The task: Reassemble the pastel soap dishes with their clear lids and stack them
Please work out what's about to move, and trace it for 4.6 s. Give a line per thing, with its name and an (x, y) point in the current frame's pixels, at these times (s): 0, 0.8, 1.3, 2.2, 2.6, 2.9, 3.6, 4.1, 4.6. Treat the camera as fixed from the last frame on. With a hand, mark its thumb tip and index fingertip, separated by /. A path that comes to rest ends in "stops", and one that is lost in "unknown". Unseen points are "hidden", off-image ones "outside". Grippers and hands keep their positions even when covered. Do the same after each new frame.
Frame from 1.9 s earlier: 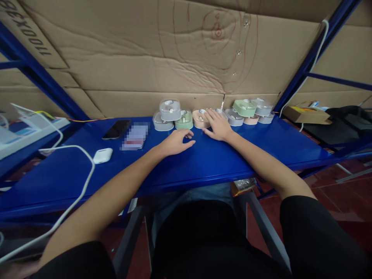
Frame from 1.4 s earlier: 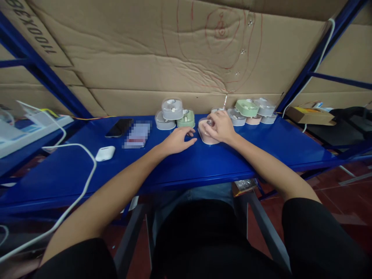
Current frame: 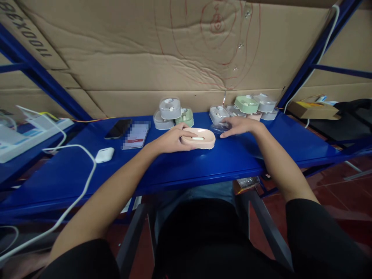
peach soap dish body: (199, 139) (191, 116) (191, 113) (200, 142) (203, 140) stops
clear lid of peach dish: (221, 128) (220, 133) (227, 130) (220, 132) (220, 119) (210, 128) (207, 133) (205, 136) (205, 137)
cream base of peach dish: hidden (196, 147) (194, 146) (206, 153) stops
left hand: (194, 148)/(198, 137) (189, 128)/(188, 123) (188, 127)/(187, 120) (194, 156)/(197, 144) (199, 155)/(200, 129) (200, 157)/(200, 128) (199, 154)/(202, 126) (200, 156)/(202, 127) (203, 156)/(200, 124)
right hand: (219, 137)/(220, 125) (215, 142)/(211, 125) (200, 158)/(193, 134) (220, 145)/(215, 130) (220, 134)/(219, 119) (212, 141)/(205, 123) (209, 146)/(202, 128) (206, 149)/(198, 131) (206, 151)/(198, 133)

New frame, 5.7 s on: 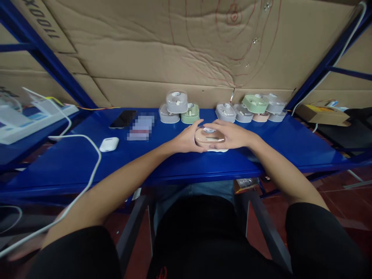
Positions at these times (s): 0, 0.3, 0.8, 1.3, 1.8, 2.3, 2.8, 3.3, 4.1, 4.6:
peach soap dish body: (210, 139) (209, 139) (213, 127) (231, 102) (239, 103) stops
clear lid of peach dish: (210, 134) (209, 135) (214, 122) (232, 98) (238, 98) stops
grey soap dish body: (177, 103) (177, 103) (177, 103) (177, 103) (177, 103) (174, 102) (209, 115) (204, 135) (208, 133) (193, 118)
clear lid of grey dish: (177, 98) (177, 98) (177, 98) (177, 98) (177, 98) (192, 104) (209, 110) (205, 130) (220, 107) (223, 111)
left hand: (207, 151)/(205, 119) (206, 152)/(205, 120) (202, 140)/(199, 115) (201, 139)/(199, 117) (201, 138)/(200, 126) (199, 141)/(204, 130) (190, 127)/(189, 118) (203, 146)/(202, 121) (204, 141)/(205, 136) (190, 121)/(186, 123)
right hand: (209, 148)/(201, 127) (209, 151)/(202, 127) (214, 140)/(211, 113) (228, 104)/(235, 95) (200, 103)/(210, 85) (157, 103)/(171, 96) (210, 121)/(208, 106) (210, 148)/(199, 123) (216, 117)/(219, 103) (217, 115)/(218, 114)

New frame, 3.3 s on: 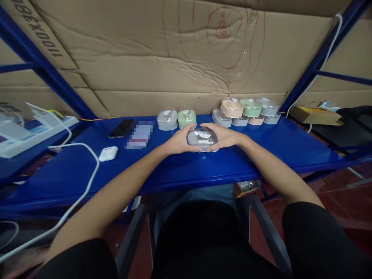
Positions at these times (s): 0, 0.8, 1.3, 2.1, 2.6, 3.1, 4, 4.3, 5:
grey soap dish body: (202, 140) (205, 138) (190, 124) (197, 129) (204, 137) (206, 138) (207, 139) (204, 140) (201, 139)
clear lid of grey dish: (202, 136) (216, 113) (218, 116) (220, 115) (218, 111) (217, 113) (214, 116) (207, 129) (201, 135)
left hand: (202, 151)/(199, 126) (202, 146)/(203, 141) (188, 127)/(183, 129) (197, 136)/(192, 134) (205, 145)/(201, 132) (207, 146)/(199, 125) (205, 151)/(200, 127) (202, 152)/(197, 125) (199, 152)/(196, 130)
right hand: (208, 152)/(196, 128) (212, 122)/(215, 108) (213, 121)/(214, 119) (215, 115)/(215, 121) (215, 114)/(213, 114) (213, 116)/(212, 115) (210, 122)/(210, 119) (207, 143)/(203, 125) (201, 149)/(196, 129)

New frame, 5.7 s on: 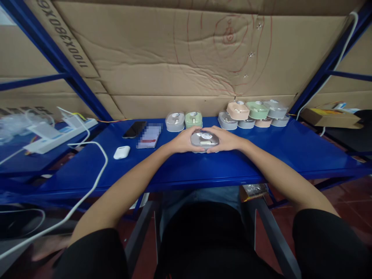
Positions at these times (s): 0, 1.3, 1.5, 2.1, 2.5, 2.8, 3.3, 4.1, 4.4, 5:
grey soap dish body: (205, 141) (201, 140) (202, 138) (274, 94) (270, 98) stops
clear lid of grey dish: (205, 137) (201, 136) (202, 134) (276, 90) (271, 94) stops
green soap dish body: (194, 121) (194, 121) (194, 121) (194, 121) (194, 121) (197, 122) (203, 139) (201, 144) (202, 144) (191, 129)
clear lid of green dish: (194, 117) (194, 117) (194, 117) (194, 117) (194, 117) (197, 123) (203, 135) (211, 127) (217, 129) (217, 131)
left hand: (204, 151)/(204, 131) (198, 151)/(201, 130) (199, 148)/(199, 125) (198, 138)/(197, 127) (199, 139)/(199, 129) (202, 133)/(202, 117) (204, 151)/(200, 130) (199, 156)/(202, 131) (200, 153)/(203, 146) (195, 138)/(190, 134)
right hand: (206, 153)/(198, 130) (206, 154)/(198, 129) (206, 151)/(200, 127) (264, 105)/(287, 90) (262, 103)/(286, 91) (267, 96)/(284, 85) (208, 141)/(206, 122) (207, 136)/(211, 124) (211, 134)/(221, 130) (210, 135)/(222, 131)

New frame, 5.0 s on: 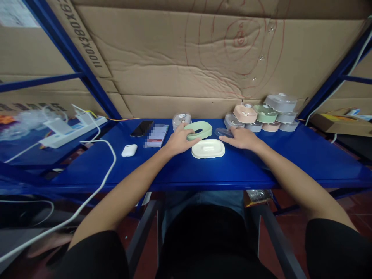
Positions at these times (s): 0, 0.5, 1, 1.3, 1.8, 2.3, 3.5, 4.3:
green soap dish body: (198, 131) (202, 130) (209, 146) (210, 146) (210, 146) (209, 146) (209, 146) (210, 135)
clear lid of green dish: (224, 133) (225, 133) (230, 123) (223, 126) (210, 141) (209, 142) (210, 142) (211, 129)
left hand: (201, 140)/(196, 135) (202, 139)/(198, 136) (204, 159)/(206, 146) (206, 160)/(206, 131) (209, 160)/(205, 128) (207, 160)/(205, 137) (211, 161)/(207, 139) (201, 143)/(200, 126)
right hand: (216, 137)/(228, 134) (217, 137)/(228, 133) (222, 124)/(231, 127) (217, 131)/(223, 124) (206, 156)/(208, 134) (206, 158)/(204, 135) (207, 160)/(206, 135) (211, 147)/(209, 124)

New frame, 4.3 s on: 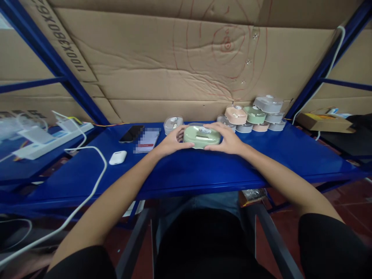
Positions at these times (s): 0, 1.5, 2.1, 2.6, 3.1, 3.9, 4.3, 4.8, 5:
green soap dish body: (202, 137) (248, 106) stops
clear lid of green dish: (202, 132) (249, 100) stops
second grey soap dish body: (173, 126) (190, 137) (203, 149) (200, 138) (186, 133) (203, 147) stops
clear lid of second grey dish: (173, 122) (190, 133) (205, 139) (218, 126) (214, 134) (232, 114) (217, 126) (202, 145) (203, 145)
left hand: (193, 146)/(192, 129) (194, 148)/(185, 129) (200, 161)/(199, 132) (197, 146)/(198, 141) (188, 141)/(184, 136) (199, 157)/(199, 148) (200, 162)/(199, 132) stops
right hand: (203, 149)/(201, 126) (206, 132)/(209, 118) (203, 150)/(201, 130) (214, 133)/(216, 123) (210, 141)/(213, 132) (226, 115)/(228, 106) (211, 133)/(214, 118) (199, 161)/(195, 140) (202, 160)/(196, 139)

